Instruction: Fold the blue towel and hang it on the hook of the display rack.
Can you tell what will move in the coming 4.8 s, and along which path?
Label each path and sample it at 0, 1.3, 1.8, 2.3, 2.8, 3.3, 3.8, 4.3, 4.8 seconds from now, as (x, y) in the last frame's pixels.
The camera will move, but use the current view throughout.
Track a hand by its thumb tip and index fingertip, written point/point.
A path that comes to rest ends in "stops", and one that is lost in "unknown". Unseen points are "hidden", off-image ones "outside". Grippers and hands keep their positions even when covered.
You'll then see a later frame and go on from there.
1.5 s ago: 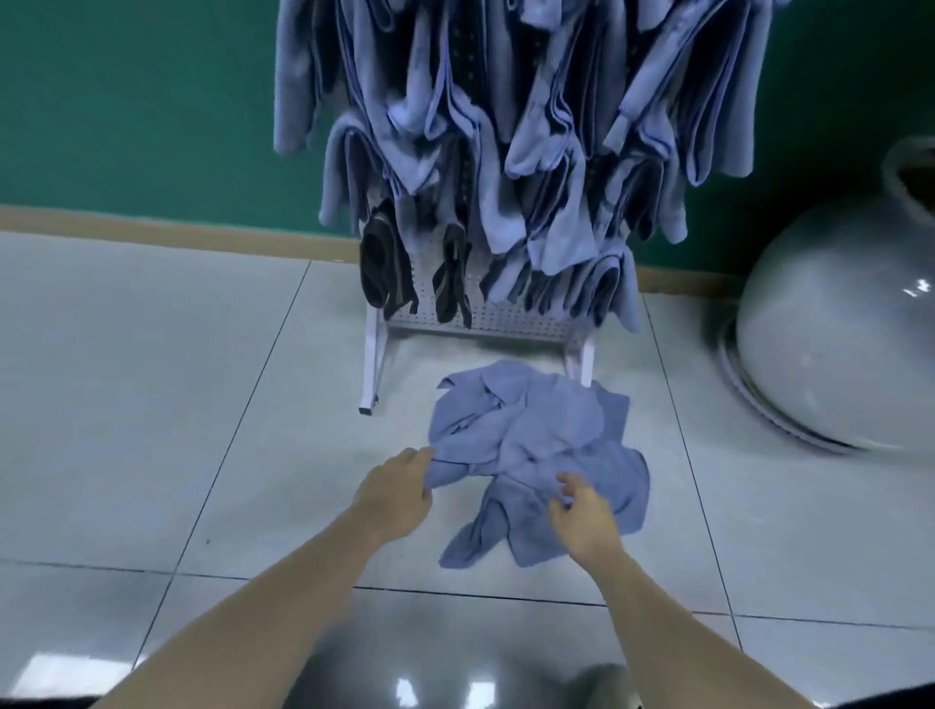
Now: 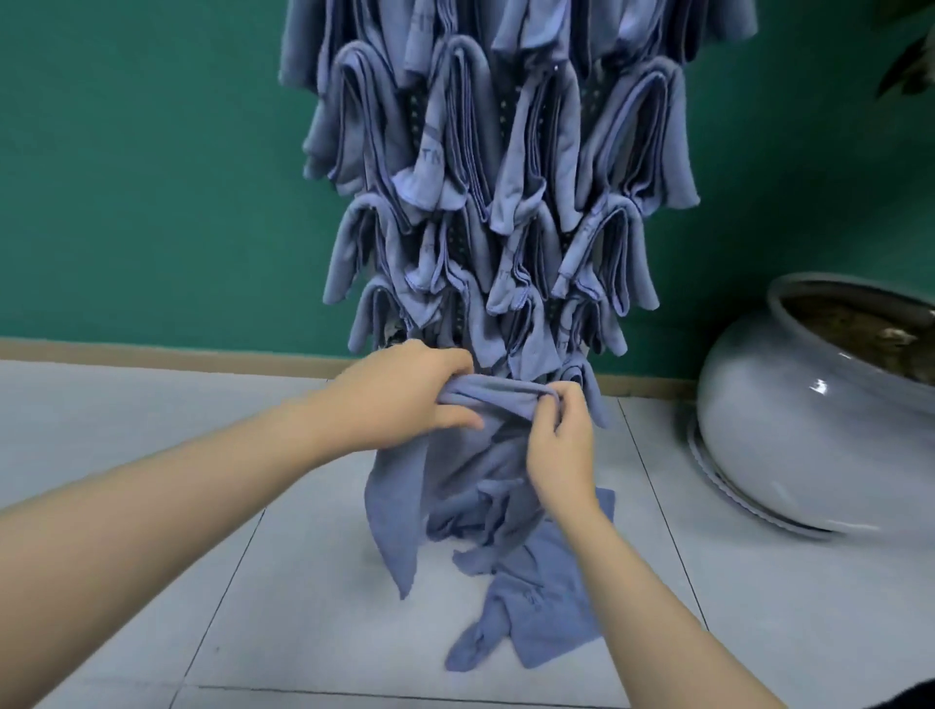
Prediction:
blue towel: (456, 446) (423, 424) (484, 427) (496, 417) (483, 428) (454, 429) (449, 415) (454, 425) (437, 390)
left hand: (484, 414)/(451, 395) (338, 351)/(324, 369) (442, 414)/(429, 466) (469, 439)/(454, 468) (459, 409)/(461, 424) (362, 332)/(378, 349) (324, 318)/(339, 341) (351, 354)/(356, 362) (315, 318)/(313, 338)
right hand: (549, 396)/(538, 407) (496, 451)/(513, 459) (500, 359)/(482, 349) (519, 350)/(494, 340) (521, 364)/(498, 353) (552, 376)/(530, 382) (565, 347)/(543, 360) (574, 363)/(558, 361) (564, 352)/(564, 354)

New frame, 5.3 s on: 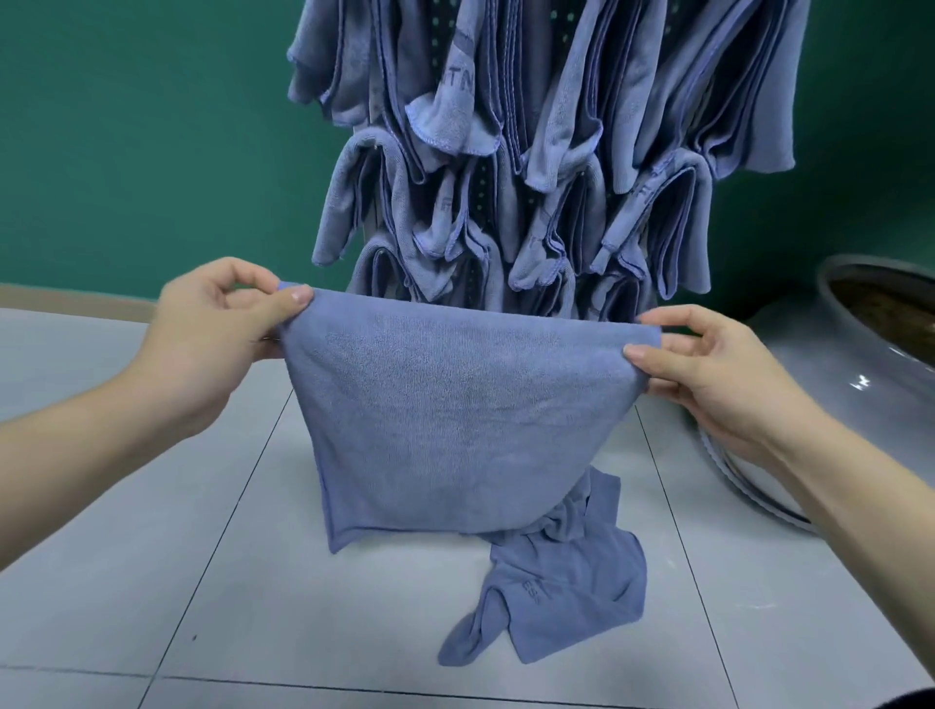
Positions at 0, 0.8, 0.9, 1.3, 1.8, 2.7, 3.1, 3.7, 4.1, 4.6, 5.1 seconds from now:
blue towel: (453, 412) (453, 447) (453, 466) (456, 516) (478, 477) (506, 484) (505, 476) (521, 471) (477, 444) (463, 476) (508, 437)
left hand: (302, 291)/(280, 294) (398, 354)/(378, 365) (420, 369)/(401, 375) (469, 417)/(471, 425) (460, 432)/(501, 414) (443, 462)/(466, 414) (453, 457)/(431, 462) (437, 397)/(397, 392) (451, 413)/(459, 378) (457, 393)/(439, 403) (514, 406)/(518, 386)
right hand: (626, 354)/(637, 329) (539, 389)/(524, 418) (522, 393)/(507, 426) (492, 418)/(460, 449) (521, 382)/(499, 424) (555, 360)/(545, 405) (552, 354)/(557, 406) (563, 376)/(527, 393) (554, 363)/(508, 368) (529, 375)/(506, 405) (537, 361)/(520, 409)

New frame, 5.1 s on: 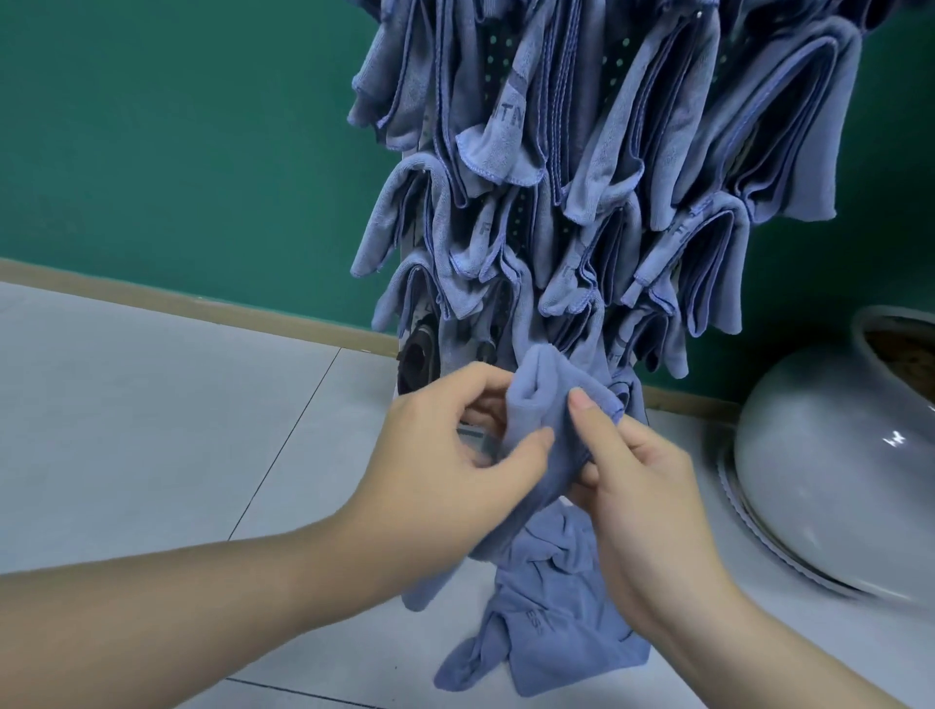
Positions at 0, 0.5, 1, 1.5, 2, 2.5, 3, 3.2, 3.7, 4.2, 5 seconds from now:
blue towel: (533, 460) (499, 480) (530, 487) (611, 426) (597, 431) (558, 502) (465, 476) (470, 492) (506, 460) (509, 404) (504, 466)
left hand: (542, 431)/(548, 411) (532, 423)/(493, 386) (570, 522)/(559, 487) (542, 555)/(525, 547) (490, 570)/(479, 541) (548, 535)/(556, 513) (524, 433)/(536, 428) (517, 440)/(533, 435) (512, 465)/(524, 427) (510, 362)/(516, 344) (535, 415)/(515, 353)
right hand: (567, 388)/(545, 434) (535, 408)/(515, 436) (584, 405)/(546, 376) (778, 270)/(747, 241) (726, 303)/(688, 285) (664, 336)/(627, 330) (566, 429)/(582, 335) (498, 485)/(512, 359) (570, 403)/(566, 343) (557, 378)/(566, 401) (496, 457)/(498, 421)

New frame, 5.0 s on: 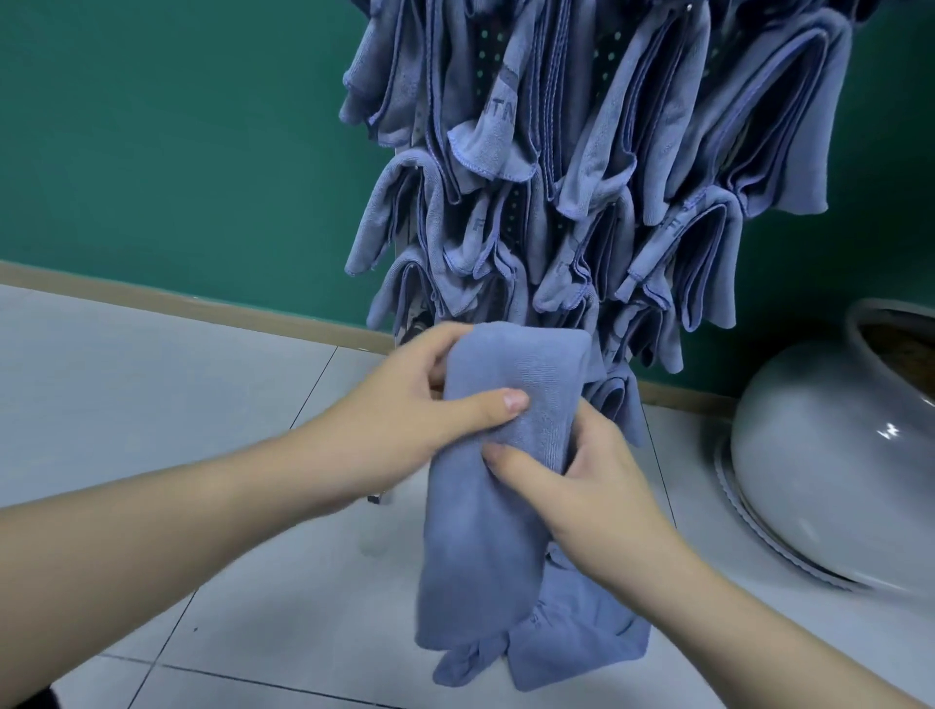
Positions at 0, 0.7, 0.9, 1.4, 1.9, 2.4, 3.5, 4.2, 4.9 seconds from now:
blue towel: (497, 460) (511, 454) (503, 441) (504, 416) (526, 389) (540, 329) outside outside outside
left hand: (527, 409)/(508, 348) (486, 427)/(503, 391) (467, 411)/(478, 386) (448, 397)/(464, 376) (500, 362)/(520, 359) (536, 221)/(553, 221) outside outside outside
right hand: (489, 452)/(491, 416) (520, 479)/(519, 447) (518, 482)/(507, 443) (556, 448)/(526, 411) (569, 427)/(546, 392) (642, 245)/(568, 262) outside outside outside

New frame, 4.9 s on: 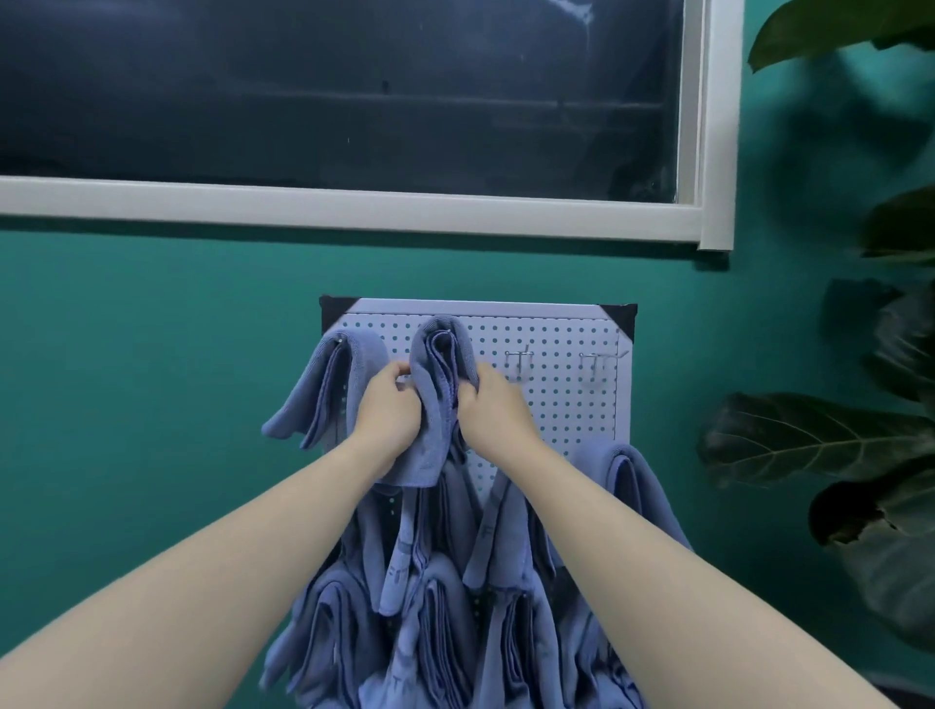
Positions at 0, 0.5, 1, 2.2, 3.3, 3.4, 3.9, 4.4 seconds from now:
left hand: (405, 382)/(424, 384) (389, 470)/(397, 426) outside outside outside outside outside outside
right hand: (465, 380)/(461, 399) (486, 473)/(478, 438) outside outside outside outside outside outside

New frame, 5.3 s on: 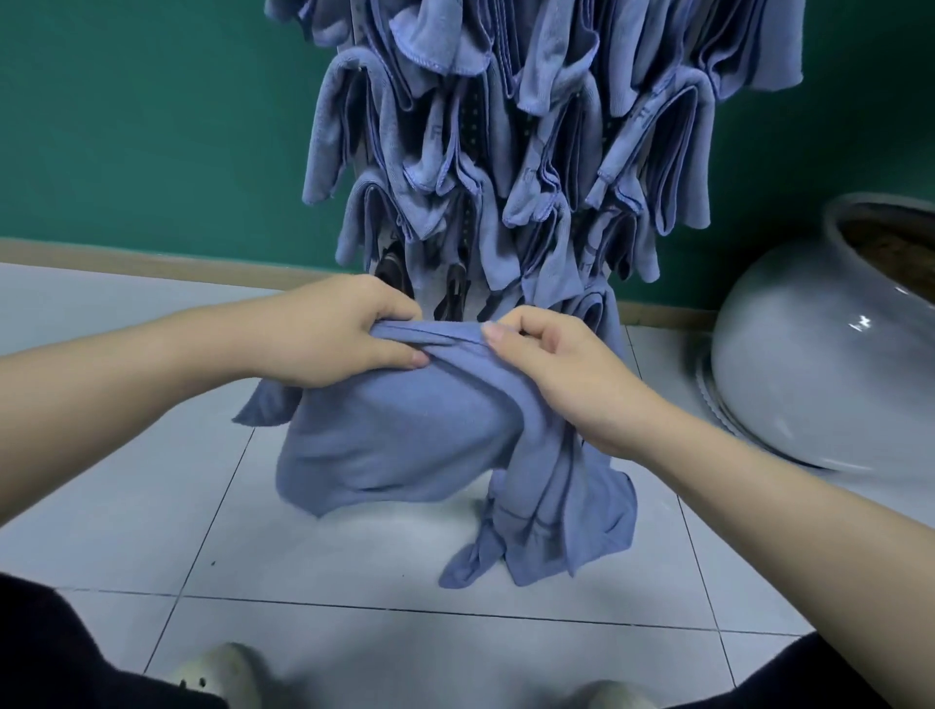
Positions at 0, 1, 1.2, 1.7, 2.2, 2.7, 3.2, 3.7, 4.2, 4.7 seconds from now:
blue towel: (424, 417) (427, 469) (431, 490) (477, 454) (502, 361) (503, 360) (477, 373) (468, 346) (458, 351) (459, 331)
left hand: (425, 361)/(394, 364) (449, 453)/(436, 430) (441, 474)/(427, 459) (436, 380)/(435, 353) (428, 329)/(431, 393) (453, 323)/(468, 341) (412, 259)/(442, 278) (378, 225)/(416, 264) (331, 238)/(368, 271) (306, 228)/(335, 255)
right hand: (480, 332)/(497, 363) (482, 438)/(468, 429) (459, 489)/(453, 470) (472, 412)/(446, 394) (528, 316)/(495, 290) (542, 317)/(509, 292) (553, 303)/(531, 299) (567, 287)/(556, 287) (601, 278)/(572, 275) (630, 242)/(656, 311)

